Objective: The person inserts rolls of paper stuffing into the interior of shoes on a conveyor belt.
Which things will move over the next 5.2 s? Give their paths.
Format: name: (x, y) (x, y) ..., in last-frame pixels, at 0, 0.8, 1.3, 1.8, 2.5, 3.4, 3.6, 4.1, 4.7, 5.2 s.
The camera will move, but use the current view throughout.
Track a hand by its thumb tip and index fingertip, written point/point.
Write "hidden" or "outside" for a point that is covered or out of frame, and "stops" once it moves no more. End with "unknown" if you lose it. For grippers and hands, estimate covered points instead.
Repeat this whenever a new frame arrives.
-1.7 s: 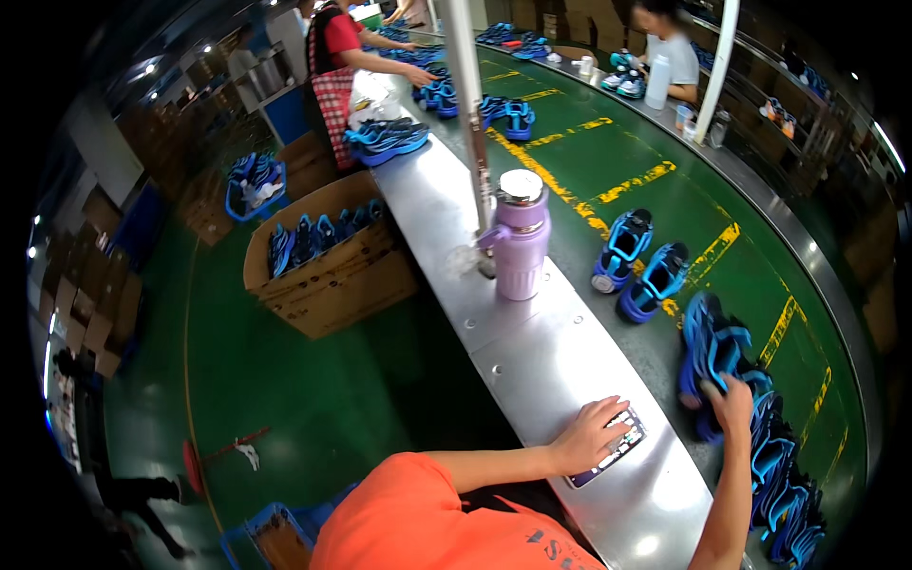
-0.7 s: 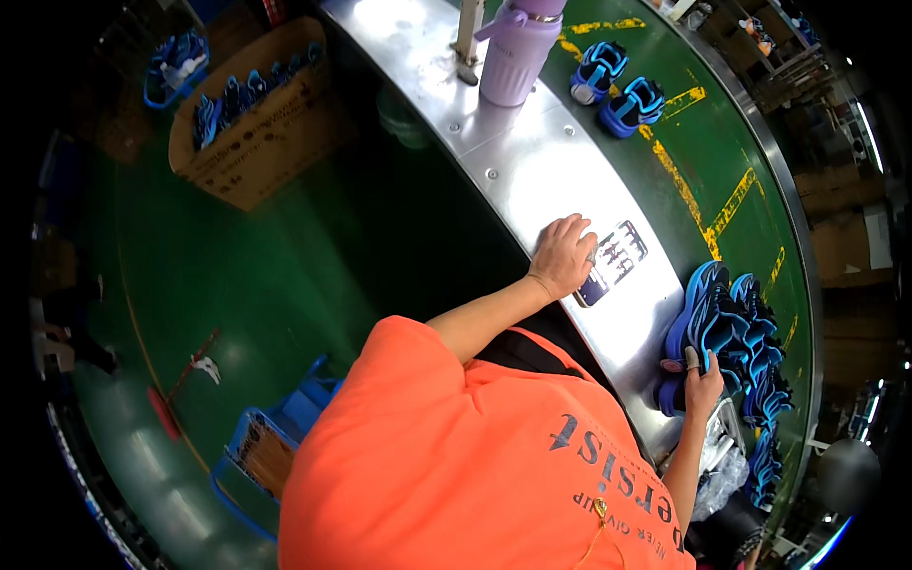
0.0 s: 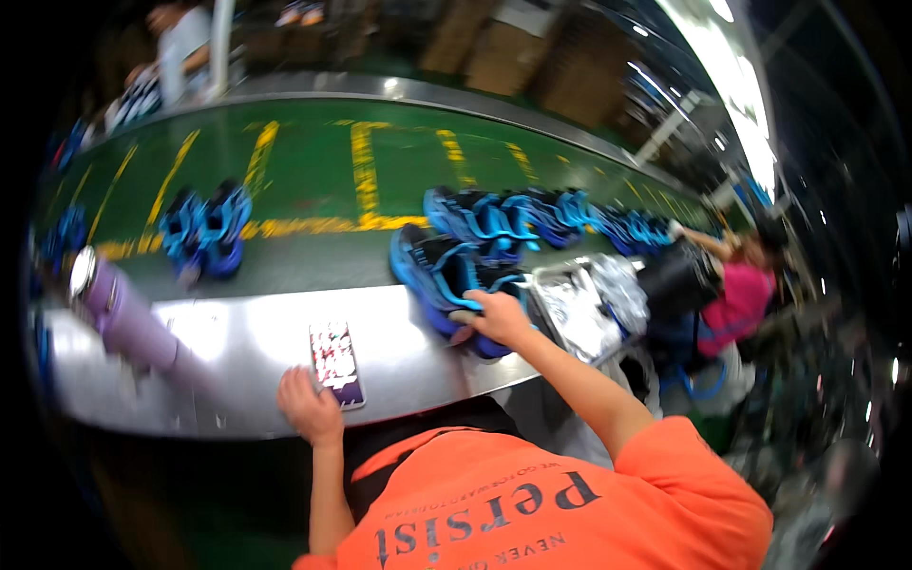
black and blue sneaker: (432, 278) (434, 272) (430, 268) (452, 269) (433, 261) (409, 302) (419, 304) (411, 291) (410, 307) (425, 313)
black and blue sneaker: (482, 288) (490, 292) (484, 298) (502, 304) (477, 301) (459, 324) (468, 330) (452, 329) (467, 330) (464, 332)
left hand: (316, 388)/(303, 370) (311, 373)/(300, 368) (311, 370)/(302, 366) (315, 372)/(298, 356) (268, 370)/(262, 354) (284, 344)/(278, 350) (368, 322)/(363, 309) (400, 339)/(402, 298) (398, 355)/(417, 334) (416, 367)/(429, 354)
right hand: (454, 318)/(467, 297) (449, 323)/(454, 307) (444, 318)/(448, 302) (461, 327)/(459, 312) (433, 320)/(433, 306) (428, 367)/(424, 347) (436, 370)/(432, 353) (407, 352)/(417, 383) (455, 383)/(449, 369) (437, 352)/(439, 337)

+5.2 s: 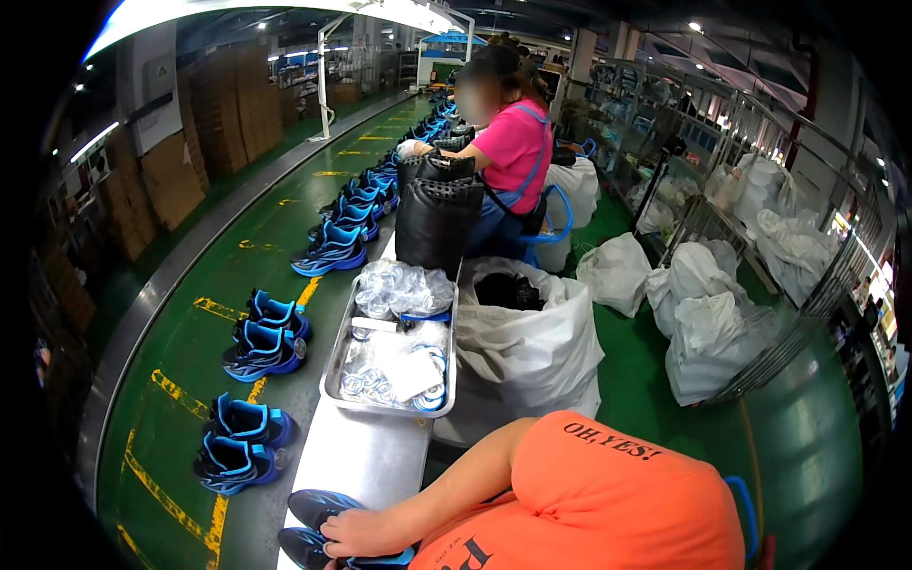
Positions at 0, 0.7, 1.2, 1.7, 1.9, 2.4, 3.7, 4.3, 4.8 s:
black and blue sneaker: (306, 549) (309, 550) (327, 560) (335, 560) (331, 558) (332, 560) (326, 551) stops
left hand: outside/(348, 568) outside/(344, 564) (343, 565)/(333, 556) (351, 562)/(332, 553) (352, 562)/(338, 547) (354, 568)/(327, 555) (389, 545)/(382, 532) (376, 528)/(375, 518) (378, 526)/(375, 514)
right hand: (350, 554)/(335, 548) (376, 557)/(342, 545) (357, 529)/(343, 527) (364, 527)/(348, 520) (362, 519)/(346, 510) (364, 524)/(343, 516) stops

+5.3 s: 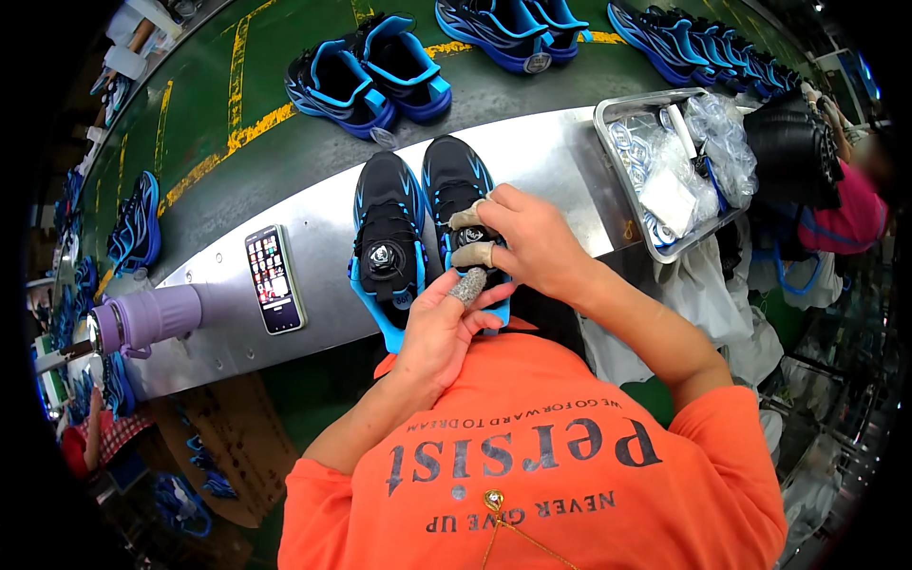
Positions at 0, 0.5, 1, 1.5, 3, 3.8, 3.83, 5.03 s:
black and blue sneaker: (388, 242) (388, 242) (397, 238) (413, 246) (403, 239) (237, 86) (232, 79) (228, 106)
black and blue sneaker: (465, 224) (471, 219) (468, 220) (471, 218) (471, 218) (303, 87) (295, 80) (273, 93)
black and blue sneaker: (341, 91) (341, 91) (341, 91) (341, 91) (341, 91) (468, 2) (476, 0) (412, 205)
black and blue sneaker: (405, 70) (405, 70) (405, 70) (405, 70) (405, 70) outside outside (477, 190)
left hand: (473, 279)/(485, 263) (483, 275)/(494, 257) (420, 252)/(406, 217) (409, 269)/(421, 229) (420, 279)/(410, 237) (267, 122)/(276, 120) (266, 114)/(274, 117) (407, 258)/(434, 227)
right hand: (475, 258)/(462, 226) (485, 249)/(464, 220) (452, 213)/(445, 170) (365, 194)/(359, 162) (369, 180)/(358, 158) (488, 39)/(508, 24) (490, 38)/(510, 23) (504, 242)/(475, 200)

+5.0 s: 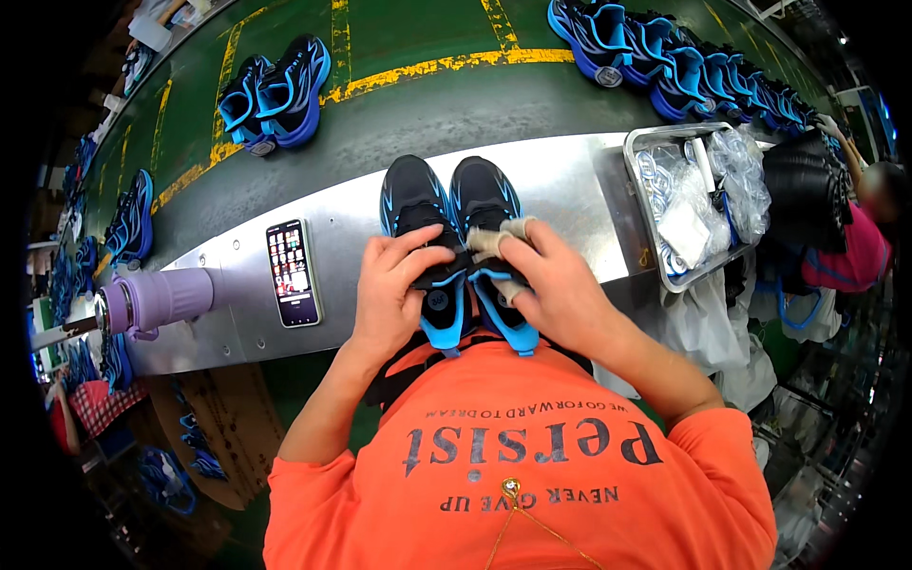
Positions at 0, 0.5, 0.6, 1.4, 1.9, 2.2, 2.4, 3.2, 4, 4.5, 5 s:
black and blue sneaker: (423, 242) (427, 247) (426, 247) (438, 250) (447, 253) (447, 249) (446, 250) (443, 242) (443, 242) (443, 242) (458, 246)
black and blue sneaker: (493, 242) (499, 241) (493, 244) (512, 254) (524, 246) (527, 244) (525, 243) (524, 229) (521, 225) (520, 228) (525, 236)
left hand: (413, 287)/(444, 260) (444, 311)/(460, 283) (446, 311)/(461, 279) (464, 278)/(474, 259) (457, 281)/(473, 252) (437, 271)/(442, 243) (450, 283)/(461, 255) (531, 288)/(542, 282) (531, 293)/(543, 293) (536, 295)/(547, 293) (464, 271)/(476, 231)
right hand: (513, 284)/(488, 240) (509, 310)/(494, 273) (508, 319)/(492, 272) (540, 270)/(528, 251) (534, 265)/(541, 241) (527, 266)/(521, 236) (523, 271)/(515, 241) (532, 265)/(522, 239) (537, 273)/(518, 238) (526, 266)/(526, 236) (521, 226)/(515, 196)

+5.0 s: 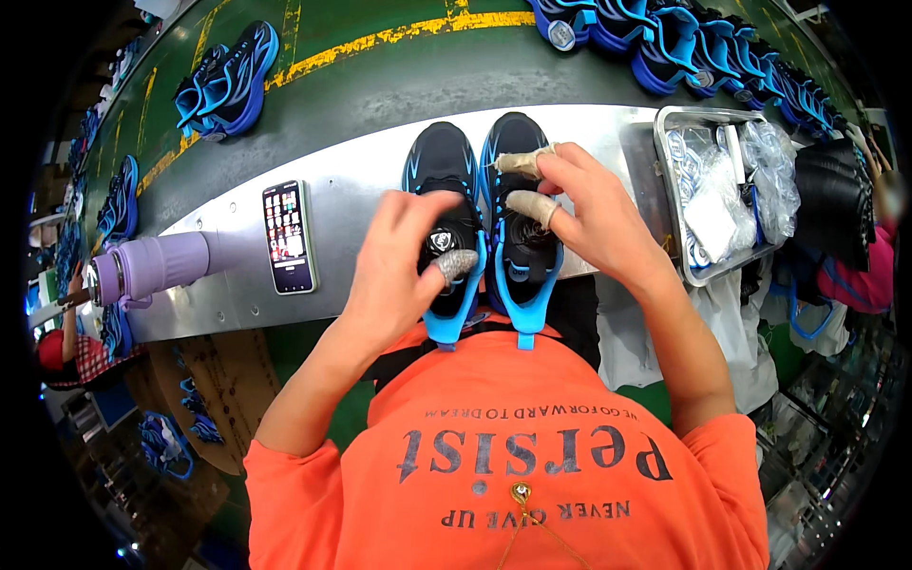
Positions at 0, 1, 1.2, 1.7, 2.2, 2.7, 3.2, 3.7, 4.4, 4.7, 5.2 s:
black and blue sneaker: (445, 228) (442, 234) (443, 236) (443, 236) (406, 148) (250, 77) stops
black and blue sneaker: (522, 221) (525, 231) (525, 231) (525, 231) (494, 171) (305, 59) stops
black and blue sneaker: (561, 20) (561, 20) (561, 20) (561, 20) (561, 20) outside (468, 218) (475, 232) (474, 216) (487, 222) (484, 219)
black and blue sneaker: (616, 24) (616, 24) (616, 24) (616, 24) (616, 24) outside (563, 187) (577, 240) (592, 223) (591, 230) (584, 233)
left hand: (449, 258)/(464, 212) (447, 272)/(455, 210) (448, 261)/(455, 208) (443, 276)/(444, 235) (447, 195)/(435, 197) (532, 33)/(534, 8) (475, 339)/(472, 303) (471, 257)/(493, 208) (487, 276)/(505, 239) (495, 267)/(517, 222) (506, 253)/(521, 240)
right hand: (517, 209)/(512, 173) (450, 172)/(430, 137) (449, 172)/(431, 136) (453, 170)/(439, 137) (571, 129)/(561, 110) (582, 35)/(573, 0) (555, 309)/(534, 278) (560, 212)/(561, 182) (533, 306)/(544, 230) (563, 281)/(558, 245) (588, 246)/(574, 225)

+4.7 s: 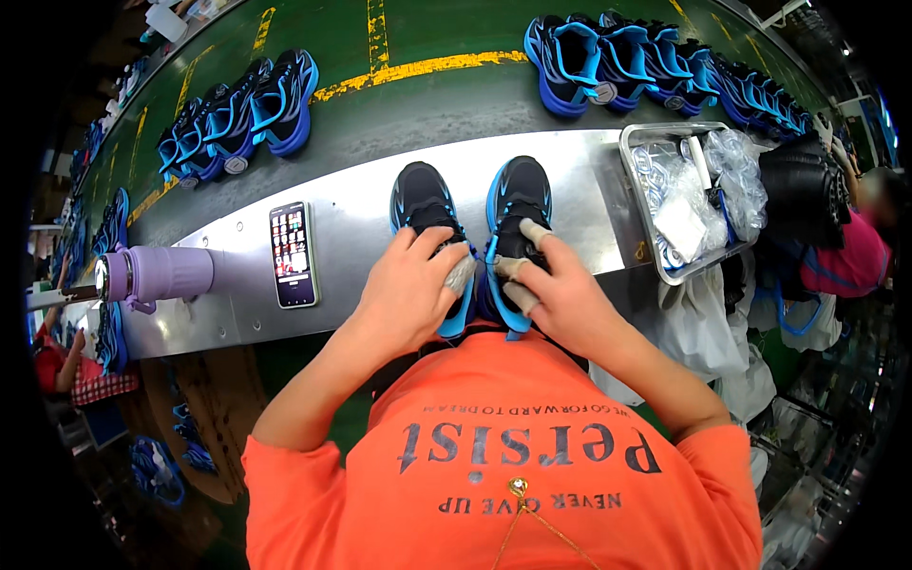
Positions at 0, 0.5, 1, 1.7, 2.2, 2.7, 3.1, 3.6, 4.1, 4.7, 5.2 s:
black and blue sneaker: (432, 242) (434, 241) (440, 243) (449, 231) (456, 226) (456, 226) (456, 226) (456, 226) (469, 227) stops
black and blue sneaker: (517, 239) (516, 239) (517, 233) (522, 227) (526, 227) (527, 220) (525, 220) (527, 221) (534, 229) stops
left hand: (445, 285)/(463, 242) (457, 273)/(470, 260) (450, 267)/(466, 233) (458, 263)/(466, 221) (498, 298)/(513, 280) (530, 277)/(540, 275) (534, 274)/(543, 271) (543, 288)/(551, 285) (474, 248)/(485, 215) (470, 248)/(476, 219) (474, 255)/(485, 226)
right hand: (511, 296)/(504, 262) (532, 260)/(516, 241) (528, 261)/(516, 233) (522, 257)/(512, 235) (525, 262)/(517, 231) (533, 254)/(520, 228) (533, 253)/(523, 228) (525, 247)/(525, 220) (474, 193)/(468, 158) (455, 197)/(441, 160) (456, 196)/(443, 162)

